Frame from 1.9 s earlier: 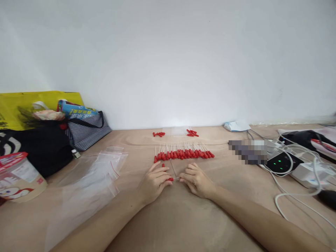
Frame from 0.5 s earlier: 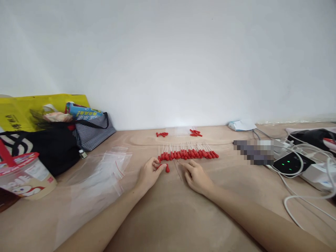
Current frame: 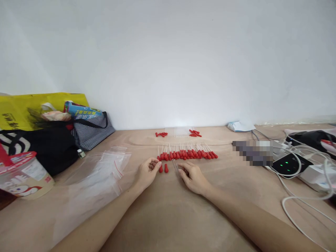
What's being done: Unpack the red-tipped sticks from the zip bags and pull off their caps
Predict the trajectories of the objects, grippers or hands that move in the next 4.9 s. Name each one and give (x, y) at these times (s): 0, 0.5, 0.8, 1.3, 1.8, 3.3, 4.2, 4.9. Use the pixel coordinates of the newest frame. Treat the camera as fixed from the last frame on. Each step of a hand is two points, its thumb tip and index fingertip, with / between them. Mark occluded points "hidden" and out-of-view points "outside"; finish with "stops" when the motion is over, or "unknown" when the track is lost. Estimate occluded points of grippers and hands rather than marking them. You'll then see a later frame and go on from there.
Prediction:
red rubber cap: (158, 158) (158, 156) (156, 152) (172, 176) (174, 176) (155, 170) (162, 168) (161, 167)
clear glass stick: (158, 150) (158, 149) (161, 144) (181, 174) (183, 176) (184, 163) (178, 171) (177, 173)
clear glass stick: hidden hidden hidden hidden hidden (158, 151) (158, 151) (150, 157)
left hand: (162, 163)/(160, 165) (162, 157)/(160, 158) (154, 154)/(154, 156) (166, 177)/(168, 176) (175, 184)/(176, 169) (154, 172)/(156, 166) (162, 172)/(164, 169) (155, 158)/(150, 155)
right hand: (181, 171)/(176, 168) (183, 172)/(180, 168) (185, 171)/(181, 166) (185, 180)/(180, 169) (184, 177)/(182, 177) (190, 169)/(183, 162) (181, 172)/(178, 167) (182, 172)/(179, 167)

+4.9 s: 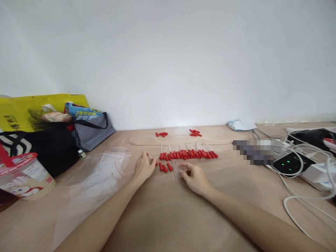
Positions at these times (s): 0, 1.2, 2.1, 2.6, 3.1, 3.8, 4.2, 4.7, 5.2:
red rubber cap: (156, 163) (169, 176) (172, 182) (166, 179) (155, 166) (158, 167) stops
red rubber cap: hidden hidden hidden hidden (161, 157) (161, 157) (160, 156) (158, 154) (173, 177)
clear glass stick: (150, 157) (178, 175) (178, 181) (180, 178) (184, 162) (178, 171) stops
clear glass stick: hidden hidden hidden hidden hidden (161, 148) (161, 148) (162, 146) (182, 176)
left hand: (155, 158)/(150, 155) (172, 179)/(175, 171) (173, 183)/(175, 183) (166, 180)/(169, 184) (155, 167)/(154, 162) (157, 163)/(158, 163) (161, 156)/(158, 158) (156, 155)/(156, 158) (170, 178)/(171, 177)
right hand: (182, 171)/(179, 166) (181, 177)/(178, 175) (180, 181)/(180, 183) (186, 178)/(185, 179) (188, 166)/(182, 163) (179, 168)/(176, 168) (186, 167)/(184, 165) (187, 169)/(185, 163) (184, 180)/(179, 173)

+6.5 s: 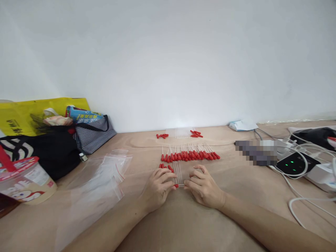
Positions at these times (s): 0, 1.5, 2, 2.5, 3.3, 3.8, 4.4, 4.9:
red rubber cap: (175, 185) (157, 166) hidden hidden hidden hidden hidden hidden
red rubber cap: (162, 158) (162, 158) (164, 157) (163, 155) (174, 180) (175, 183) (175, 186) (159, 168)
clear glass stick: (182, 185) (182, 172) stops
clear glass stick: hidden (163, 150) (163, 149) (163, 148) (183, 180) (181, 183) (181, 186) (190, 170)
left hand: (176, 185)/(177, 188) (156, 163)/(154, 162) (173, 160)/(167, 161) (164, 155)/(164, 159) (169, 180)/(171, 178) (176, 184)/(176, 185) (173, 185)/(175, 189) (158, 171)/(162, 170)
right hand: (186, 186)/(186, 188) (186, 170)/(184, 171) (189, 171)/(187, 170) (190, 172)/(187, 170) (183, 182)/(180, 178) (184, 184)/(182, 183) (186, 186)/(185, 187) (195, 173)/(191, 172)

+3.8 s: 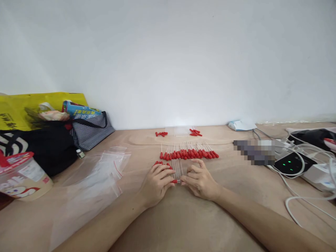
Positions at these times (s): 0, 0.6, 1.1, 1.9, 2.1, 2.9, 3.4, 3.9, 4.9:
red rubber cap: (174, 181) (174, 184) (158, 166) (154, 164) (153, 166) stops
red rubber cap: (161, 155) (161, 155) (161, 155) (161, 155) (161, 155) (156, 150) (171, 178) (173, 180) (174, 185)
clear glass stick: (180, 181) (180, 184) (189, 168) (182, 169) (182, 170) (182, 170) hidden hidden hidden
clear glass stick: (161, 148) (161, 148) (161, 148) (161, 148) (161, 148) (161, 141) (180, 178) (181, 180) (180, 185)
left hand: (175, 182)/(175, 183) (171, 183)/(174, 187) (156, 169)/(160, 168) (158, 162)/(155, 160) (155, 158)/(154, 158) (156, 151)/(157, 153) (173, 179)/(173, 180) (177, 183)/(178, 179) (174, 184)/(177, 187)
right hand: (182, 182)/(180, 181) (184, 184)/(183, 185) (194, 171)/(190, 170) (186, 167)/(183, 167) (188, 164)/(185, 167) (189, 164)/(186, 160) (184, 183)/(179, 173) (183, 181)/(179, 180) (186, 185)/(182, 186)

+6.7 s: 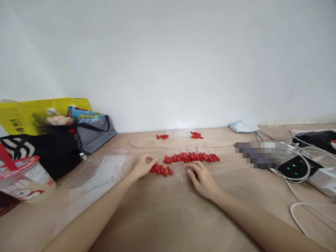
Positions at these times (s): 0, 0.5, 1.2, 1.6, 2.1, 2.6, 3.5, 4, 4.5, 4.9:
red rubber cap: (165, 160) (162, 157) (171, 182) (172, 184) (174, 187) (174, 188) (154, 167) hidden hidden hidden
red rubber cap: hidden hidden (168, 160) (168, 160) (168, 160) (168, 160) (168, 160) (168, 160) (164, 157) (168, 173)
clear glass stick: (168, 152) (166, 150) (180, 182) (180, 184) (180, 187) (180, 188) (188, 166) (187, 172) (188, 174) hidden
clear glass stick: hidden hidden hidden hidden hidden hidden (170, 152) (170, 152) (166, 148) (178, 167)
left hand: (157, 159)/(154, 161) (166, 149)/(164, 149) (173, 183)/(171, 183) (176, 187)/(176, 182) (175, 190)/(177, 192) (174, 189)/(178, 191) (160, 167)/(157, 159) (164, 156)/(162, 157) (166, 153)/(163, 159) (166, 173)/(165, 171)
right hand: (190, 171)/(185, 167) (192, 170)/(187, 166) (182, 187)/(179, 177) (184, 185)/(179, 182) (186, 188)/(184, 190) (187, 189)/(184, 190) (192, 170)/(186, 166) (191, 170)/(186, 168) (192, 170)/(188, 169) (188, 178)/(189, 158)

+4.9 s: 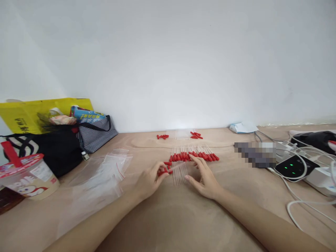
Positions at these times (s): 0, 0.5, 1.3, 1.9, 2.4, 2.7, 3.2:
red rubber cap: (167, 171) (169, 183) (172, 186) (151, 164) (155, 166) hidden hidden
clear glass stick: (178, 166) (178, 183) (179, 186) (191, 164) (188, 169) (187, 172) (187, 172)
left hand: (166, 172)/(165, 169) (175, 186)/(173, 182) (173, 189)/(172, 192) (151, 167)/(155, 160) (161, 166)/(158, 163) (160, 156)/(157, 157) unknown
right hand: (187, 177)/(188, 157) (183, 185)/(179, 182) (186, 186)/(184, 188) (197, 169)/(190, 164) (190, 173)/(186, 167) (186, 182)/(185, 170) (186, 179)/(186, 167)

